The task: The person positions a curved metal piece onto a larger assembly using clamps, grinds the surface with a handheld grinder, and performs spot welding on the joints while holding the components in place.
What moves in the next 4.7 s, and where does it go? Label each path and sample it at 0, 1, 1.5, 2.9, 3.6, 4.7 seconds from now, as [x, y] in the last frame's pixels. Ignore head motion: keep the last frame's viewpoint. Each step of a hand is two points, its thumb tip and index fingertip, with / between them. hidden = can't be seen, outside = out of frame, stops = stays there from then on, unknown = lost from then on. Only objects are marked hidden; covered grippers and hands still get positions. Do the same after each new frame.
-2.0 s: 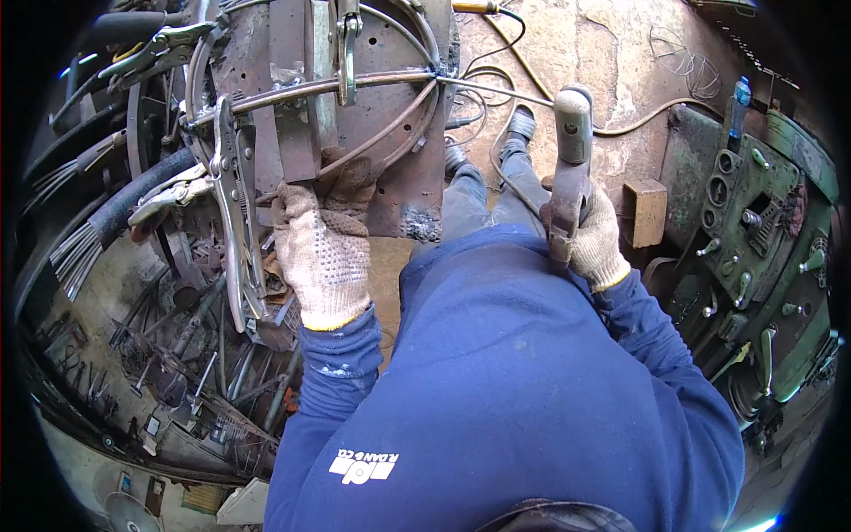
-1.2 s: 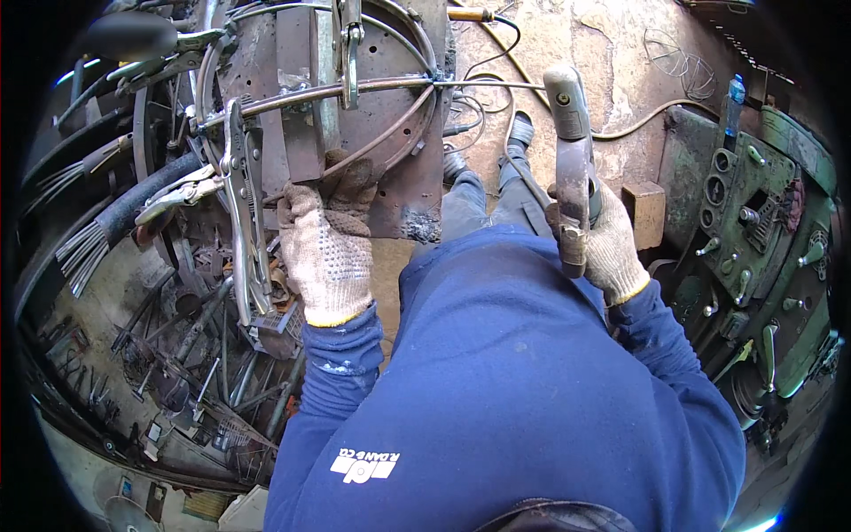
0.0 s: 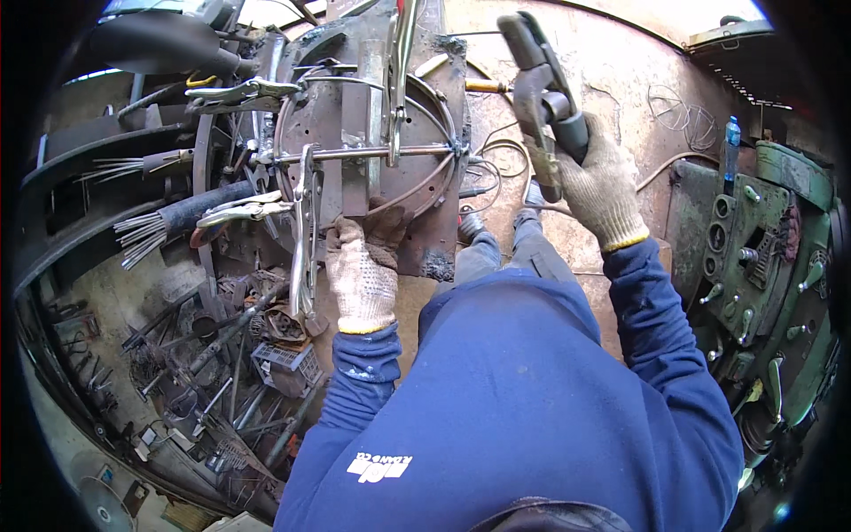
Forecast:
welding electrode holder: [543, 93] [589, 194] [559, 211] [570, 200] [558, 208] [575, 197]
left hand: [341, 219]/[362, 205] [339, 224]/[354, 218] [340, 221]/[359, 205] [365, 232]/[362, 227] [342, 221]/[360, 204] [356, 232]/[353, 220]
right hand: [551, 146]/[569, 126] [565, 238]/[579, 206] [548, 252]/[559, 229] [555, 239]/[561, 223] [545, 252]/[557, 226] [553, 240]/[564, 220]

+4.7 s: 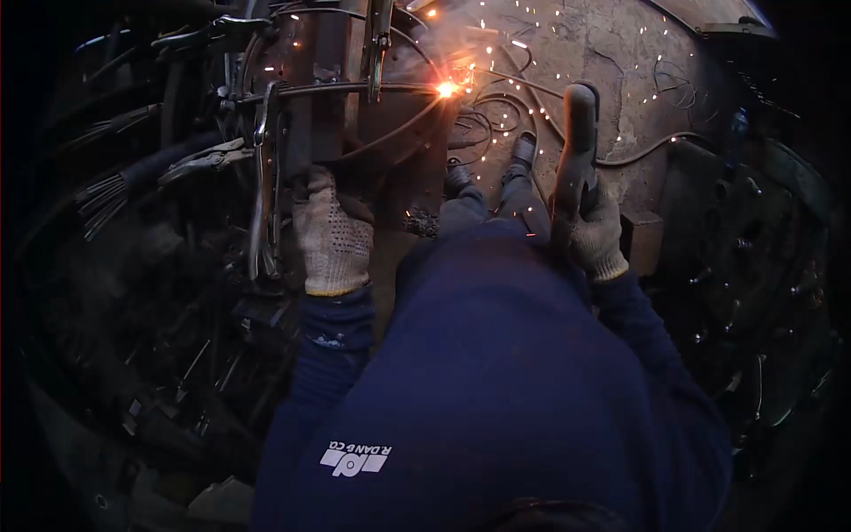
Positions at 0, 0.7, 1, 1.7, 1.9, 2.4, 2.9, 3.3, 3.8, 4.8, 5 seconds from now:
welding electrode holder: [578, 157] [572, 161] [559, 162] [555, 161] [554, 160] [553, 160] [549, 159] [585, 150] [630, 138] [664, 137] [667, 146]
left hand: [332, 181]/[330, 168] [314, 161]/[336, 146] [315, 160]/[337, 146] [325, 161]/[337, 147] [324, 162]/[336, 146] [322, 162]/[334, 146] [340, 162]/[334, 145] [322, 161]/[337, 145] [335, 146]/[354, 149] [339, 138]/[351, 123] [336, 155]/[347, 136]
right hand: [551, 200]/[564, 180] [548, 205]/[564, 176] [546, 208]/[561, 177] [541, 207]/[556, 175] [539, 208]/[556, 175] [539, 209]/[555, 174] [545, 205]/[546, 177] [556, 197]/[567, 169] [595, 172]/[597, 153] [634, 161]/[634, 150] [635, 167]/[635, 157]

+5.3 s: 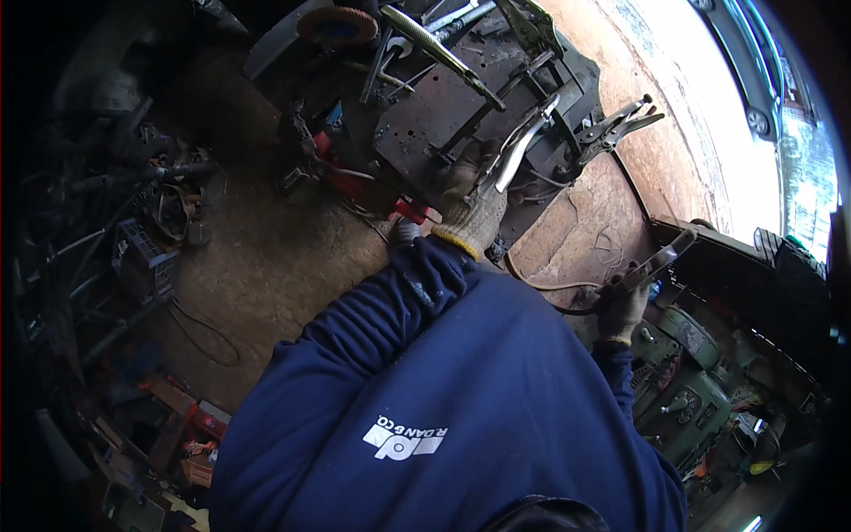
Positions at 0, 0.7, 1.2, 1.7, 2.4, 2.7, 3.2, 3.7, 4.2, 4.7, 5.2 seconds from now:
welding electrode holder: [652, 269] hidden hidden outside outside stops
metal-handled hammer: hidden hidden hidden hidden hidden outside [678, 45] [541, 239] [526, 202] [524, 194] [528, 194]
left hand: [498, 163]/[501, 157] [473, 177]/[461, 154] [461, 167]/[446, 158] [463, 164]/[453, 156] [462, 162]/[451, 155] [470, 178]/[460, 161] [496, 160]/[501, 154] [524, 214]/[535, 216] [531, 206]/[548, 200] [547, 217]/[548, 197] [552, 204]/[554, 197]

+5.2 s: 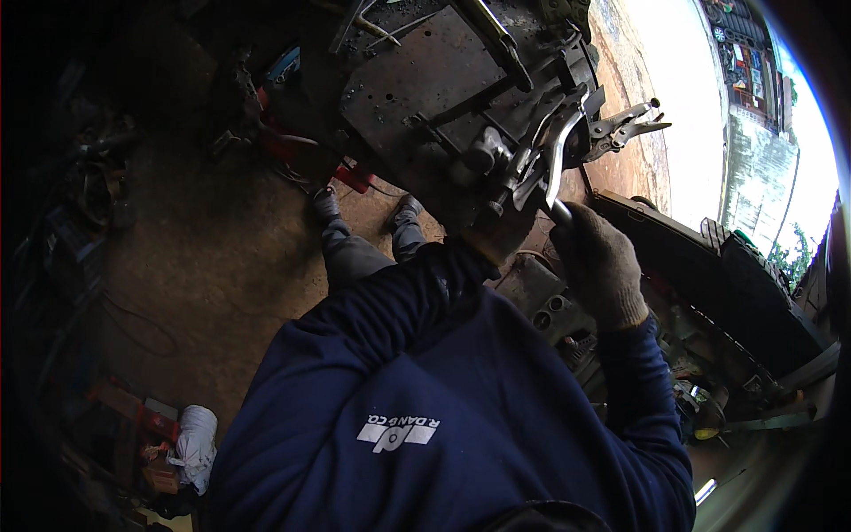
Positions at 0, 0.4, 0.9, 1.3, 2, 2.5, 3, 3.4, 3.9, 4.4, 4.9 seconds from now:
welding electrode holder: hidden hidden hidden hidden hidden hidden hidden hidden hidden outside [653, 61]
metal-handled hammer: [528, 189] [567, 254] [525, 181] [525, 182] [530, 179] [639, 266] [617, 9] outside [579, 6] stops
left hand: [536, 193]/[537, 184] [538, 223]/[519, 197] [478, 174]/[501, 168] [481, 170]/[509, 162] [486, 167]/[511, 158] [499, 177]/[530, 166] [448, 171]/[476, 150] [502, 144]/[517, 121] [508, 142]/[520, 117] [478, 147]/[493, 124] [468, 145]/[496, 127]
right hand: [557, 236]/[563, 210] [577, 283]/[584, 253] [558, 229]/[569, 199] [561, 227]/[570, 198] [566, 230]/[575, 199] [640, 264]/[653, 245] [637, 37]/[634, 27] [555, 8]/outside unknown

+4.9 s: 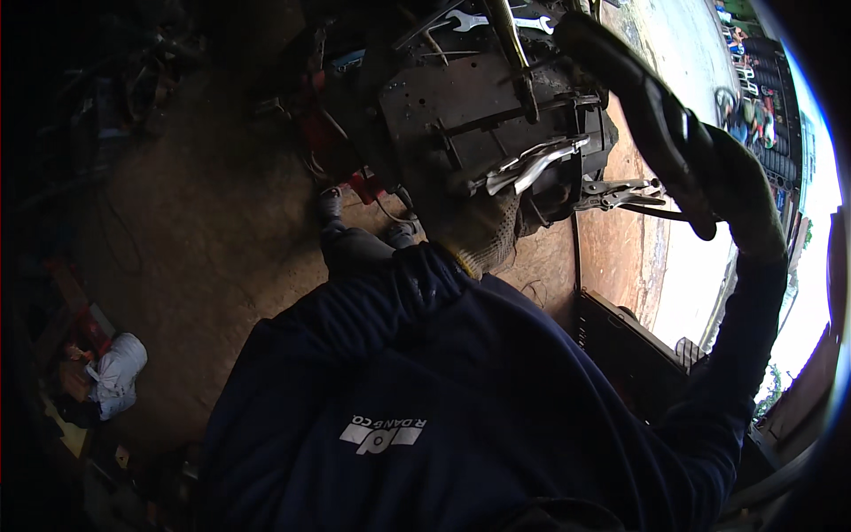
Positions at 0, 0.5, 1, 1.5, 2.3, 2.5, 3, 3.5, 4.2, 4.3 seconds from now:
welding electrode holder: [648, 113] [601, 130] [602, 135] [598, 138] [607, 134] [611, 130] [597, 137] [595, 138] [613, 131] [598, 126]
left hand: [475, 178]/[505, 167] [485, 174]/[513, 163] [491, 176]/[512, 160] [519, 195]/[524, 170] [520, 191]/[524, 172] [508, 187]/[519, 171] [500, 182]/[515, 162] [481, 174]/[504, 162] [483, 181]/[501, 168] [484, 180]/[501, 168]
right hand: [706, 157]/[696, 129] [670, 180]/[657, 136] [664, 192]/[653, 136] [667, 193]/[651, 138] [659, 190]/[638, 146] [662, 193]/[641, 148] [664, 196]/[644, 152] [658, 191]/[637, 150] stops

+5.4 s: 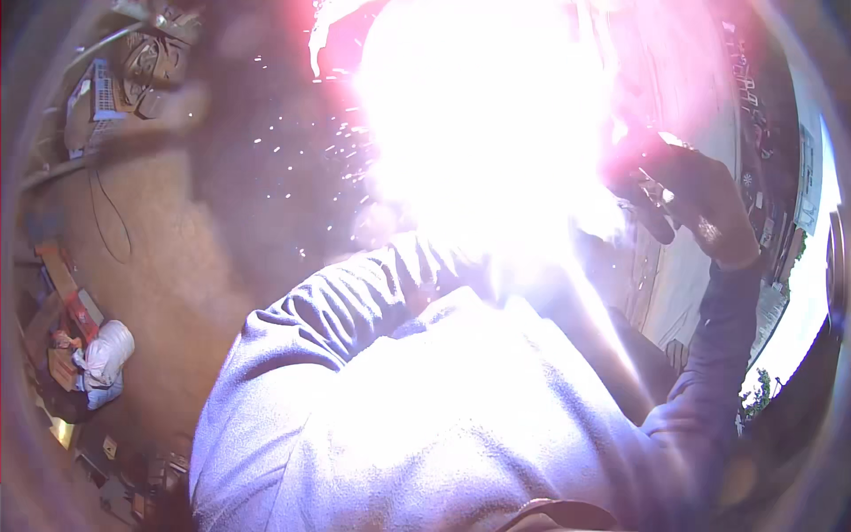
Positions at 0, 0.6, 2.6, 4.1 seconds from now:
welding electrode holder: [622, 144] [736, 124] [712, 30] hidden
left hand: [503, 188]/[524, 177] [499, 166]/[510, 148] [490, 143]/[516, 147] [500, 150]/[499, 148]
right hand: [666, 185]/[648, 141] [735, 178]/[728, 152] outside [678, 168]/[663, 137]

